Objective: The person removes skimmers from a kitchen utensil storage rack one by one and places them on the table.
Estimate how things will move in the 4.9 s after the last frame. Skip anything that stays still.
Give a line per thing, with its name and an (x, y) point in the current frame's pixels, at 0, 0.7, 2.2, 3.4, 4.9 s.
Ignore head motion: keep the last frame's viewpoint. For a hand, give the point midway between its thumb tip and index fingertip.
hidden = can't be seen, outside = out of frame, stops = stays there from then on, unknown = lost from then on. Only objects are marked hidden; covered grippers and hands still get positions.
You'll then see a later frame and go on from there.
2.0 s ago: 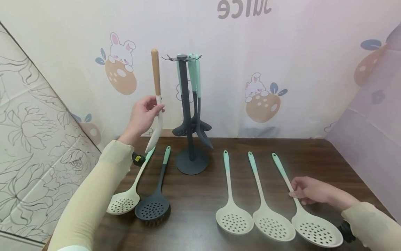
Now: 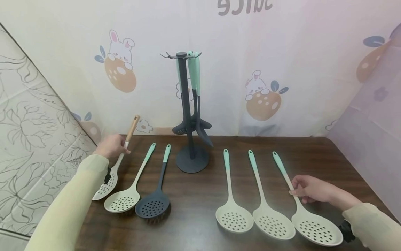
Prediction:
white skimmer with wooden handle: (121, 155) (117, 165) (116, 169) stops
left hand: (130, 153) (127, 163) (125, 168) stops

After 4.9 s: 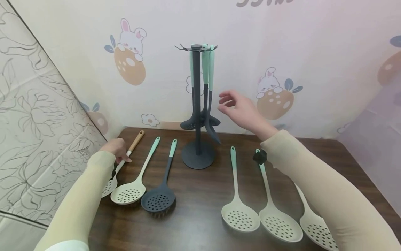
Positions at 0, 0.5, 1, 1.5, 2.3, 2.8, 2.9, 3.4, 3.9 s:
large dark skimmer with mint handle: (211, 96) (211, 97) (215, 99) (218, 99) (232, 104) (258, 123) (263, 129) (290, 142) (315, 164)
right hand: (225, 101) (216, 94) (217, 96) (220, 94) (234, 98) (260, 117) (265, 121) (288, 134) (312, 152)

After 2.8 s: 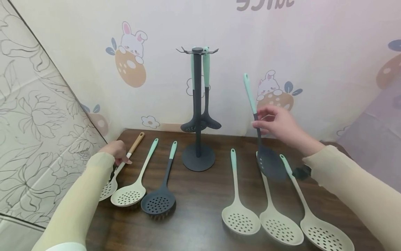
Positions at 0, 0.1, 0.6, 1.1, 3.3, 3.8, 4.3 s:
large dark skimmer with mint handle: (258, 125) (263, 131) (289, 144) (314, 166) hidden (330, 197) hidden
right hand: (260, 119) (265, 123) (288, 137) (312, 155) unknown

